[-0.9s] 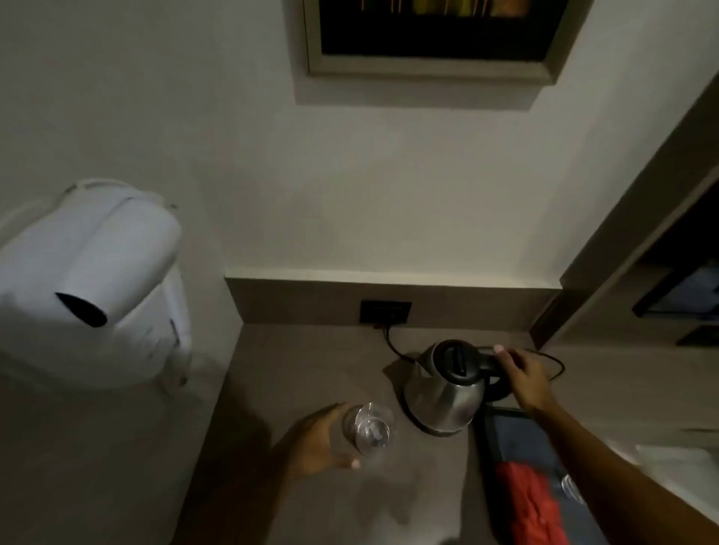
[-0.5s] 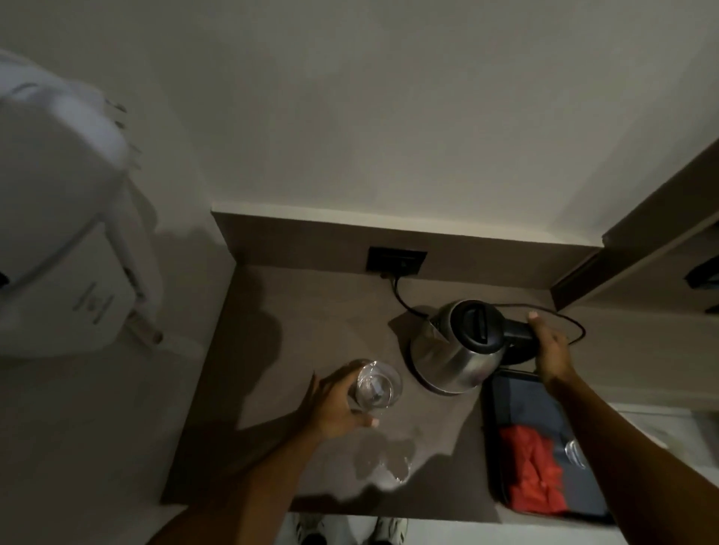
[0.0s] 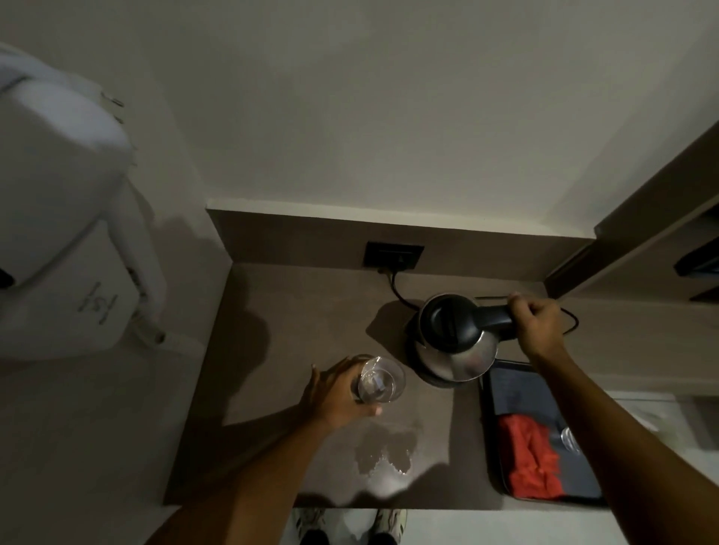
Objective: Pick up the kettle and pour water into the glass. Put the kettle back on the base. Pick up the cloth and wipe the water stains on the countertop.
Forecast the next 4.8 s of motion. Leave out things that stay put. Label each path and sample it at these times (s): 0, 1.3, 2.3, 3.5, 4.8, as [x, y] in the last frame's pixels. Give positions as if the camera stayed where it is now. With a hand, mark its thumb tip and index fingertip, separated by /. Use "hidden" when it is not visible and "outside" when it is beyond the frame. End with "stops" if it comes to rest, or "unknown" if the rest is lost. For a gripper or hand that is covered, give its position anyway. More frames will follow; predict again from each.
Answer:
red cloth: [530, 456] [530, 456] [530, 456] [530, 456] [518, 433]
left hand: [384, 409]/[371, 357] [383, 410]/[371, 360] [383, 409]/[366, 358] [380, 410]/[371, 358] [362, 408]/[349, 369]
right hand: [510, 292]/[502, 318] [452, 303]/[482, 328] [440, 305]/[476, 327] [533, 309]/[522, 326] [507, 439]/[516, 423]

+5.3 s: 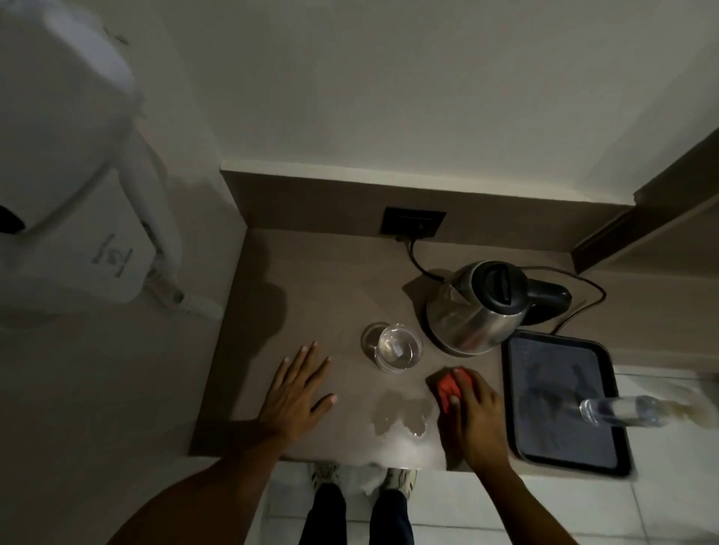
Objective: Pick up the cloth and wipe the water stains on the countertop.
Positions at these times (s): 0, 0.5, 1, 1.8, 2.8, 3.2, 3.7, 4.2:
red cloth: [454, 390] [363, 415] [393, 410] [367, 407] [455, 394] [370, 436] [356, 423] [445, 385]
left hand: [334, 394]/[326, 356] [321, 385]/[321, 358] [320, 386]/[321, 358] [318, 384]/[321, 357] [320, 384]/[322, 359] [319, 386]/[322, 359] [320, 385]/[322, 360] [330, 393]/[323, 356]
right hand: [455, 394]/[458, 373] [342, 440]/[357, 407] [383, 412]/[401, 397] [355, 423]/[372, 396] [451, 405]/[468, 394] [363, 458]/[348, 438] [336, 455]/[353, 422] [442, 395]/[461, 383]

